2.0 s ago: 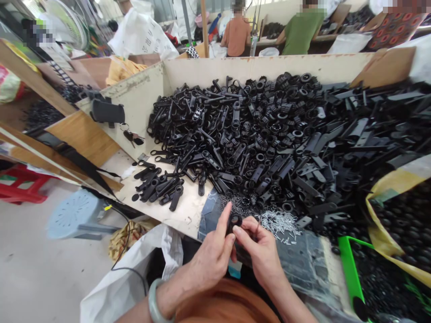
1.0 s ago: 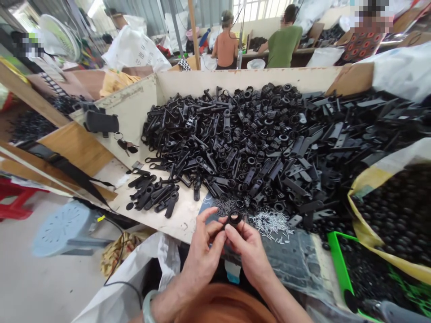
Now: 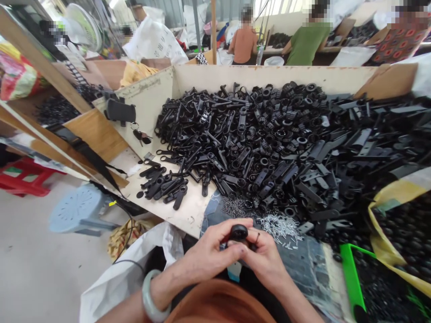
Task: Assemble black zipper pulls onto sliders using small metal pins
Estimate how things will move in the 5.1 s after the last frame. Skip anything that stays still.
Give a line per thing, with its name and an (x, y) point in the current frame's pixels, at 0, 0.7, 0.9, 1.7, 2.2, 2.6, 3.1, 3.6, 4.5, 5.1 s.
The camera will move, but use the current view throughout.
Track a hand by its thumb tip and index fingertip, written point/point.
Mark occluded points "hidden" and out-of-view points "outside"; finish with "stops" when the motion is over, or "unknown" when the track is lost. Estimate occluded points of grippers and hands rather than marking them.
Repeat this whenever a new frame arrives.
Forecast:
black ring-ended zipper pull: (238, 234) (244, 224) (237, 225) (188, 200) (183, 193) (188, 199) stops
black ring-ended zipper pull: hidden hidden hidden hidden hidden (228, 225) (225, 229) (219, 229) (231, 245) (234, 235)
black slider piece with round collar: hidden hidden hidden hidden hidden hidden (251, 190) (254, 206) (240, 232) (238, 232)
thin metal pin tool: (257, 238) (257, 215) (256, 209) hidden hidden hidden (259, 184) (272, 192) (269, 237) hidden
left hand: (243, 252)/(249, 223) (238, 241)/(235, 208) (231, 231)/(224, 205) (188, 204)/(188, 208) (188, 198)/(187, 187) (235, 212)/(236, 215) (222, 210)/(236, 215) (222, 213)/(228, 217) (239, 226)/(247, 230) (247, 236)/(249, 233)
right hand: (229, 243)/(231, 252) (236, 227)/(232, 234) (231, 210)/(227, 219) (200, 195)/(200, 186) (224, 173)/(223, 164) (230, 243)/(219, 230) (253, 188)/(255, 190) (253, 198)/(252, 205) (248, 232)/(241, 227) (247, 234)/(241, 231)

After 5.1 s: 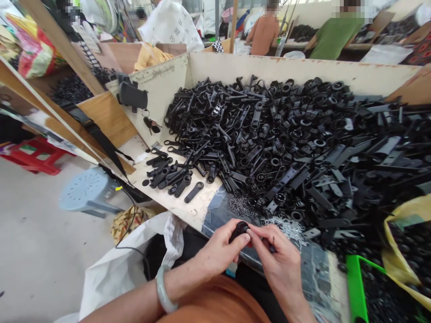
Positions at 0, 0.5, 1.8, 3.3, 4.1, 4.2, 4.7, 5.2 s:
black ring-ended zipper pull: (238, 232) (244, 240) (233, 237) (219, 214) (223, 218) (225, 220) (228, 226) (230, 233)
black slider piece with round collar: (243, 230) (248, 239) (238, 232) (221, 207) (225, 212) (227, 214) (231, 218) (233, 222)
thin metal pin tool: hidden hidden (258, 231) (248, 228) (259, 222) (260, 222) (265, 231) (267, 231)
left hand: (252, 235)/(254, 232) (249, 245)/(259, 235) (242, 245)/(238, 243) (234, 211)/(229, 220) (238, 217)/(234, 226) (241, 220)/(236, 228) (243, 225)/(234, 231) (236, 244)/(242, 235)
right hand: (252, 233)/(246, 229) (253, 240)/(253, 222) (241, 233)/(234, 222) (253, 224)/(244, 223) (242, 222)/(236, 223) (241, 222)/(237, 222) (245, 230)/(242, 227) (248, 231)/(245, 227)

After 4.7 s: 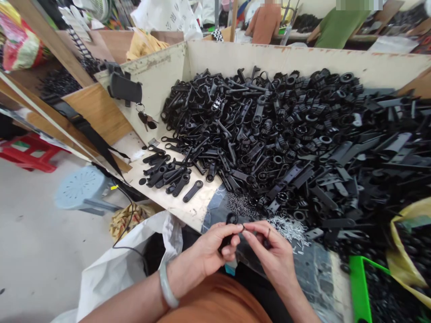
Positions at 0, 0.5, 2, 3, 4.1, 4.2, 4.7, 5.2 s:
black ring-ended zipper pull: (229, 228) (231, 235) (230, 227) (230, 224) (228, 227) (229, 227) (205, 201) (232, 212)
black slider piece with round collar: (232, 220) (234, 224) (231, 223) (231, 222) (230, 224) (231, 225) (209, 197) (234, 202)
thin metal pin tool: (268, 234) (270, 233) (234, 230) (238, 229) (234, 233) (232, 232) (248, 237) hidden
left hand: (245, 227)/(235, 233) (237, 248)/(243, 238) (233, 229)/(231, 237) (236, 228)/(232, 236) (231, 228)/(228, 238) (231, 229)/(226, 239) (211, 206)/(209, 207) (241, 210)/(242, 209)
right hand: (247, 232)/(244, 230) (249, 233)/(247, 229) (239, 235)/(229, 228) (248, 236)/(238, 229) (248, 241)/(235, 235) (244, 246)/(233, 241) (274, 248)/(257, 241) (334, 203)/(333, 204)

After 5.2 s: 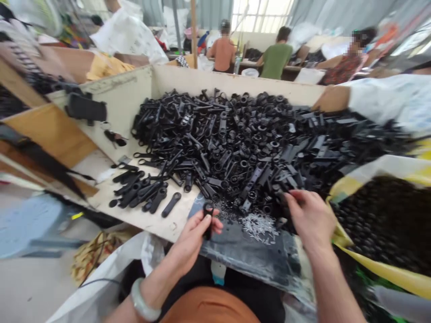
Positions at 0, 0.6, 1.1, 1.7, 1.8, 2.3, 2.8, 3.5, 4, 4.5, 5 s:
black ring-ended zipper pull: (208, 218) (208, 218) (208, 220) (218, 235) (218, 236) (216, 230) (206, 224) (205, 235) (207, 244) (210, 224) (179, 208)
black slider piece with round collar: (209, 209) (208, 211) (209, 214) (220, 228) (220, 229) (220, 226) (210, 221) (207, 232) (212, 241) (217, 214) hidden
flat black round-ended cover strip: (283, 200) (213, 228) (209, 226) (216, 244) (215, 247) (210, 237) (200, 225) hidden hidden hidden hidden
left hand: (214, 215)/(218, 214) (212, 220)/(218, 217) (214, 221)/(216, 218) (219, 235)/(208, 213) (218, 237)/(208, 217) (213, 240)/(212, 222) (203, 236)/(200, 212) (211, 244)/(216, 222) (216, 253)/(222, 233) (203, 239)/(207, 242) (129, 189)/(131, 183)
right hand: (287, 195)/(288, 196) (217, 235)/(213, 235) (213, 233)/(222, 241) (216, 230)/(219, 240) (214, 231)/(221, 244) (215, 230)/(218, 239) (202, 231)/(199, 229) (201, 240)/(200, 246) unknown

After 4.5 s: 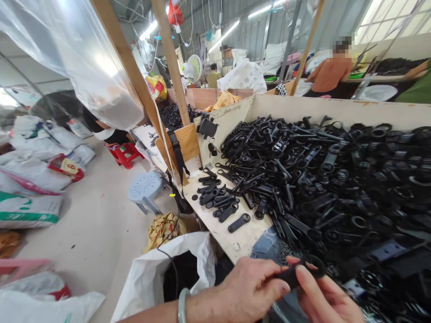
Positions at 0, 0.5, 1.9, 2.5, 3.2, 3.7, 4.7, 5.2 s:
black ring-ended zipper pull: (300, 272) (250, 228) (243, 219) stops
black ring-ended zipper pull: hidden hidden (322, 245) (311, 275) (291, 271) (283, 269) (292, 286) (308, 300)
left hand: (288, 284)/(287, 290) (216, 190)/(216, 185) (203, 206)/(201, 199) (210, 196)/(214, 192) (242, 191)/(245, 182) (264, 199)/(265, 190) (224, 185)/(222, 187) (304, 299)/(307, 295)
right hand: (288, 264)/(282, 258) (247, 216)/(253, 208) (343, 261)/(346, 264) (338, 290)/(337, 290) (318, 285)/(312, 282) (307, 279)/(302, 276) (322, 303)/(315, 300) (313, 303)/(309, 312)

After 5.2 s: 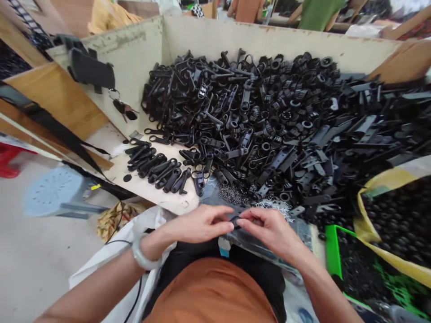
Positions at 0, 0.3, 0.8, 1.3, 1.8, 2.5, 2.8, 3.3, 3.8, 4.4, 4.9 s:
black ring-ended zipper pull: (234, 219) (215, 223) (207, 217) (212, 217) (227, 218) (232, 232) (232, 233) (232, 240) (238, 251) (220, 235) (221, 235)
black slider piece with round collar: hidden hidden hidden (253, 194) (241, 229) (236, 229) (236, 231) (235, 238) (242, 249) (225, 232) (226, 232)
left hand: (230, 222)/(234, 216) (223, 213)/(228, 216) (213, 203)/(216, 206) (217, 202)/(222, 206) (240, 218)/(237, 215) (240, 239)/(244, 223) (239, 238)/(242, 227) (239, 245)/(243, 233) (243, 260)/(252, 247) (223, 242)/(226, 229) (226, 248)/(227, 240)
right hand: (238, 219)/(237, 225) (259, 215)/(254, 212) (247, 202)/(242, 203) (248, 192)/(248, 196) (242, 230)/(239, 220) (249, 231)/(238, 227) (248, 236)/(235, 231) (250, 248)/(234, 238) (252, 256)/(247, 234) (230, 234)/(226, 224) (230, 232)/(225, 224)

